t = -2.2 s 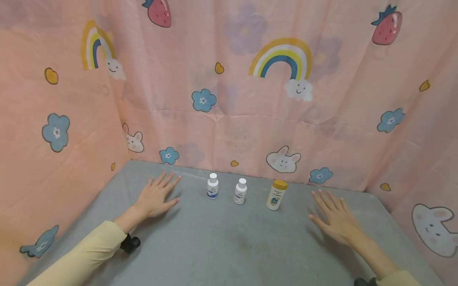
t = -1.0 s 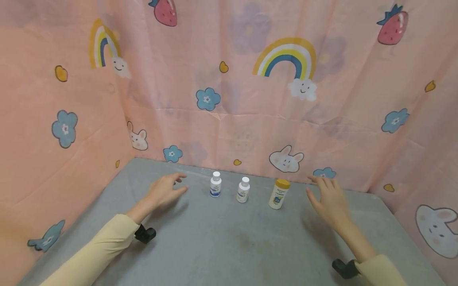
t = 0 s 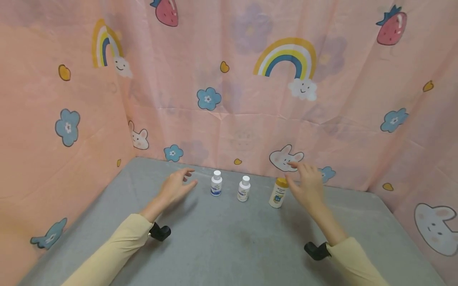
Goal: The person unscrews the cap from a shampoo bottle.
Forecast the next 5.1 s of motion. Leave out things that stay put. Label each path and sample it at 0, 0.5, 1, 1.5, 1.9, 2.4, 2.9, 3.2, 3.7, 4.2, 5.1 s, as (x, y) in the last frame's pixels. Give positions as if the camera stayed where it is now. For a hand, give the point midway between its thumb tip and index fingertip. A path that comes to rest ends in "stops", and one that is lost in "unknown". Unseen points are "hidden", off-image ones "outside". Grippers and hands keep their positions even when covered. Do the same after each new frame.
left hand: (203, 175) (206, 174) (209, 172) (211, 172) (211, 175) (217, 177) (223, 180) (224, 181) (223, 183) (222, 182) (218, 181)
right hand: (293, 169) (274, 166) (255, 162) (240, 160) (230, 162) (226, 164) (223, 169) stops

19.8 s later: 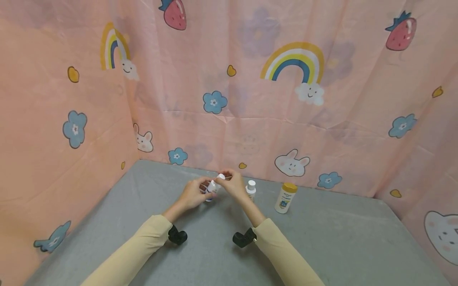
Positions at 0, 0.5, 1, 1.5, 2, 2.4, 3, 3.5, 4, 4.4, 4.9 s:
small white screw cap: (221, 177) (222, 175) (220, 176) (221, 177) (221, 177) (220, 179) (219, 183) (217, 186) (216, 188) (216, 191) (215, 192)
left hand: (221, 186) (221, 185) (217, 182) (215, 182) (215, 182) (214, 182) (213, 183) stops
right hand: (223, 176) (225, 174) (225, 175) (225, 175) (225, 177) (225, 178) (223, 182) (222, 186) (222, 188) (221, 191) (220, 192)

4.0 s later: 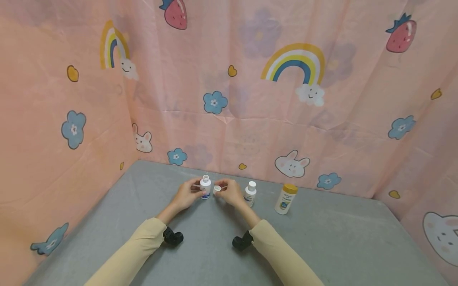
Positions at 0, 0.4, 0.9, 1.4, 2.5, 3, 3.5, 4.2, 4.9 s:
left hand: (212, 184) (211, 184) (211, 185) (209, 186) (218, 198) (228, 197) (236, 193) (247, 189) (255, 193)
right hand: (222, 189) (221, 192) (221, 193) (222, 194) (230, 194) (238, 192) (249, 186) (257, 179) (256, 181)

